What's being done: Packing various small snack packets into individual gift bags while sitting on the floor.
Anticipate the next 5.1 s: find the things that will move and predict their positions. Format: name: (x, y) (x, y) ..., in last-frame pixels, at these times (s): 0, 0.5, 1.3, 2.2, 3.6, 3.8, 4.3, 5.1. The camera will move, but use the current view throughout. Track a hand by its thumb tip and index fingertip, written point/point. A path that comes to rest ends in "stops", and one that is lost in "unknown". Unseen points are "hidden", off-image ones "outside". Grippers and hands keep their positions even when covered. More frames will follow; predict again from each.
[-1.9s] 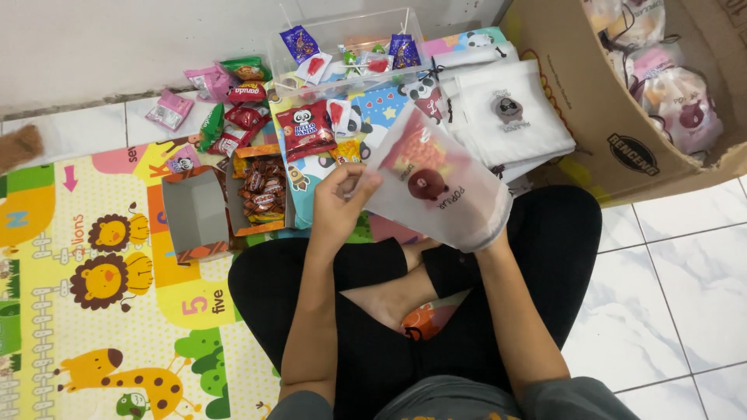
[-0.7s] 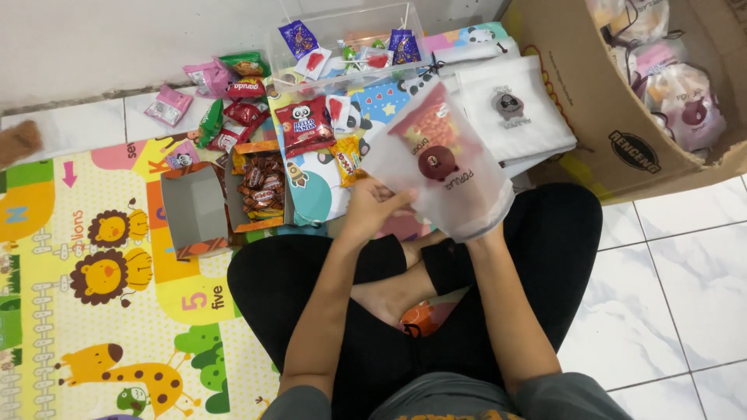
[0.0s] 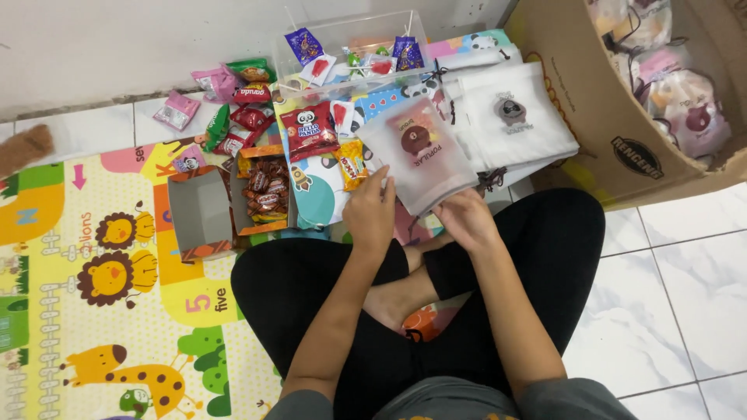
red Hello Panda packet: (309, 129) (309, 129) (309, 129) (442, 196) (402, 159) (401, 157) (398, 157) (398, 152)
left hand: (389, 181)/(385, 167) (423, 197)/(447, 170) (303, 141)/(264, 138) (407, 182)/(411, 178) (430, 196)/(440, 164) (434, 195)/(437, 161) (441, 225)/(443, 178) (441, 205)/(449, 164)
right hand: (445, 202)/(442, 175) (443, 207)/(442, 185) (428, 213)/(420, 232) (467, 204)/(467, 197) (445, 175)/(430, 165) (444, 173)/(425, 168) (447, 183)/(428, 178) (440, 169)/(415, 164)

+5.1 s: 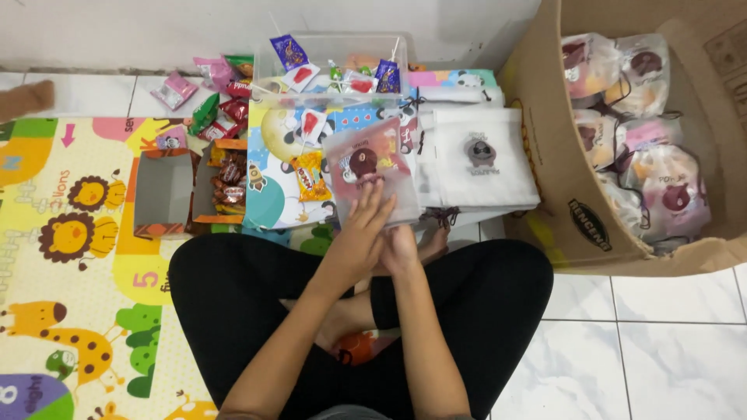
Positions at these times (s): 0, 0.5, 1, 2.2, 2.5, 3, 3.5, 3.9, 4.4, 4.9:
frosted drawstring gift bag with bear print: (371, 175) (374, 169) (370, 170) (370, 171) (374, 169) (369, 175) (364, 167) (350, 166) stops
wrapped lollipops, white-red and purple: (312, 125) (312, 125) (312, 125) (312, 125) (312, 125) (312, 125) (312, 125) (312, 125) (322, 103) (334, 143)
left hand: (382, 234)/(396, 195) (359, 153)/(363, 131) (355, 116)/(357, 122) (356, 114)/(358, 122) (368, 110)/(364, 109) (384, 183)/(393, 152) (334, 219)/(346, 195) (349, 222)/(342, 200) (349, 217)/(340, 204) (346, 220)/(350, 204)
right hand: (394, 197)/(372, 187) (378, 224)/(392, 225) (417, 190)/(396, 182) (425, 191)/(406, 179) (427, 193)/(403, 184) (410, 198)/(393, 188) (402, 204)/(392, 195) (356, 241)/(352, 248) (303, 125)/(315, 110) (332, 151)/(328, 141)

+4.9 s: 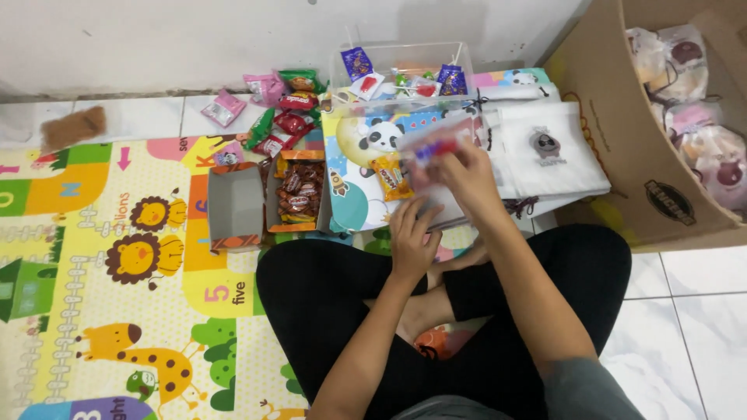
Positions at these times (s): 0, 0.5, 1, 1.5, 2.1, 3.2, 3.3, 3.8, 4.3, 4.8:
wrapped lollipops, white-red and purple: (434, 149) (485, 257) (467, 213) (462, 180) (458, 165) stops
yellow snack packet: (391, 176) (391, 176) (391, 176) (391, 176) (391, 176) (388, 209) (394, 213) (408, 225) (416, 252) (442, 212)
left hand: (434, 222)/(441, 206) (439, 223)/(449, 213) (445, 223)/(457, 211) (447, 225)/(462, 214) (409, 222)/(424, 199) (374, 221)/(365, 210) (384, 224)/(372, 213) (383, 225)/(384, 225) (403, 217)/(410, 210) (426, 222)/(436, 215)
right hand: (432, 157)/(428, 148) (486, 263)/(488, 245) (477, 224)/(480, 217) (469, 208)/(471, 201) (485, 228)/(477, 215) (387, 231)/(403, 185) (406, 221)/(416, 205) (415, 243)/(427, 210) (434, 247)/(434, 235) (450, 222)/(461, 212)

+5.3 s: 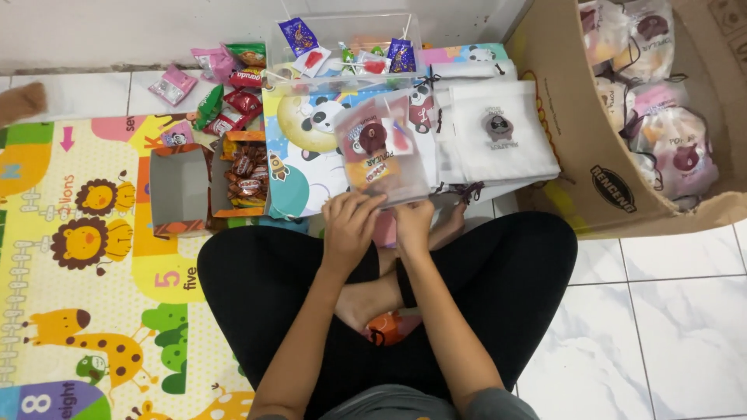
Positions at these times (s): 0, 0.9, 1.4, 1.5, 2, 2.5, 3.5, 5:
frosted drawstring gift bag with bear print: (379, 149) (390, 142) (397, 141) (396, 142) (370, 150) (342, 180) (352, 155) (363, 158)
left hand: (378, 210)/(385, 196) (358, 201)/(366, 197) (309, 190)/(323, 187) (303, 189)/(316, 187) (254, 202)/(246, 182) (306, 207)/(303, 194) (320, 198)/(318, 183) (305, 177)/(311, 168)
right hand: (390, 199)/(398, 191) (461, 181)/(456, 183) (509, 176)/(500, 176) (522, 178)/(512, 176) (424, 158)/(435, 131) (407, 205)/(398, 196) (399, 187)/(396, 176) (391, 203)/(394, 186)

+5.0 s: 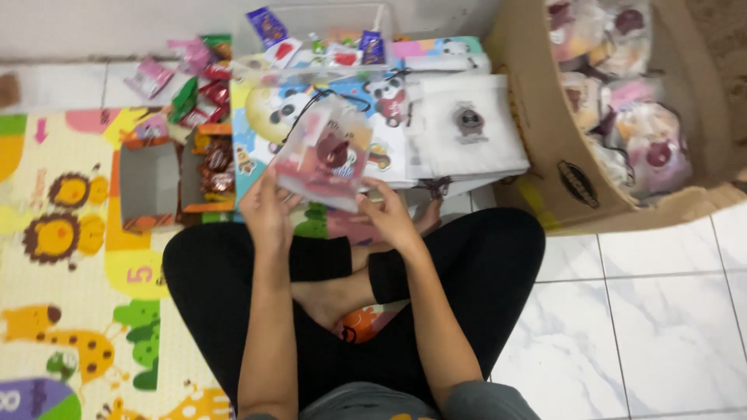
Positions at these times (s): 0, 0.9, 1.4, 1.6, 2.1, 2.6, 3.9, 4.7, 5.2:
frosted drawstring gift bag with bear print: (327, 152) (702, 129) (586, 86) (586, 103) (573, 87) (583, 97) (579, 90) stops
frosted drawstring gift bag with bear print: (469, 124) (469, 124) (469, 124) (469, 124) (469, 124) (469, 124) (388, 146) (370, 142) (372, 134)
left hand: (268, 172)/(275, 163) (332, 134)/(331, 131) (343, 140)/(345, 130) (343, 141)/(345, 132) (341, 140)/(347, 135) (338, 142)/(345, 135) (364, 219)/(365, 205) (340, 189)/(346, 202) (338, 196)/(345, 207)
right hand: (357, 197)/(362, 180) outside (646, 72)/(635, 88) (660, 83)/(680, 93) (543, 97)/(547, 69) (580, 76)/(587, 50) (399, 173)/(395, 177) (360, 198)/(365, 207) (335, 150)/(354, 120)

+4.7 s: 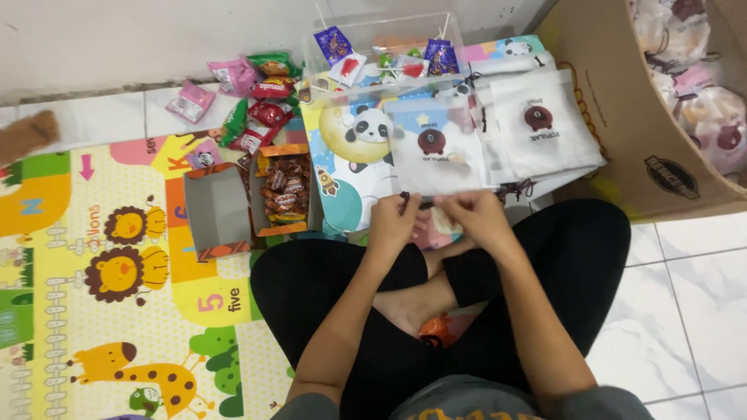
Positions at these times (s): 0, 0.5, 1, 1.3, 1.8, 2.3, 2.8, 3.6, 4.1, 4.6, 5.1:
red Garuda Rosta snack packet: (253, 139) (253, 139) (253, 139) (253, 139) (253, 139) (253, 139) (253, 139) (231, 121) (395, 149) (382, 180) (397, 182)
green snack packet: (233, 123) (233, 123) (233, 123) (233, 123) (233, 123) (233, 123) (191, 123) stops
green snack packet: hidden hidden hidden hidden hidden (279, 101) (276, 121) stops
left hand: (419, 196)/(422, 209) (422, 204)/(424, 214) (401, 209)/(405, 218) (303, 159)/(311, 155) (315, 97)/(279, 62) (291, 114)/(280, 106) (233, 134)/(212, 135) (277, 139)/(169, 111) (430, 198)/(370, 128) (338, 166)/(386, 136) (381, 157)/(383, 161)
right hand: (439, 204)/(441, 212) (407, 158)/(420, 125) (402, 156)/(410, 117) (398, 152)/(407, 114) (393, 148)/(399, 111) (393, 145)/(399, 113) (394, 146)/(400, 112) (427, 116)/(425, 100) (413, 166)/(414, 137) (408, 230)/(405, 189) (404, 201)/(406, 188)

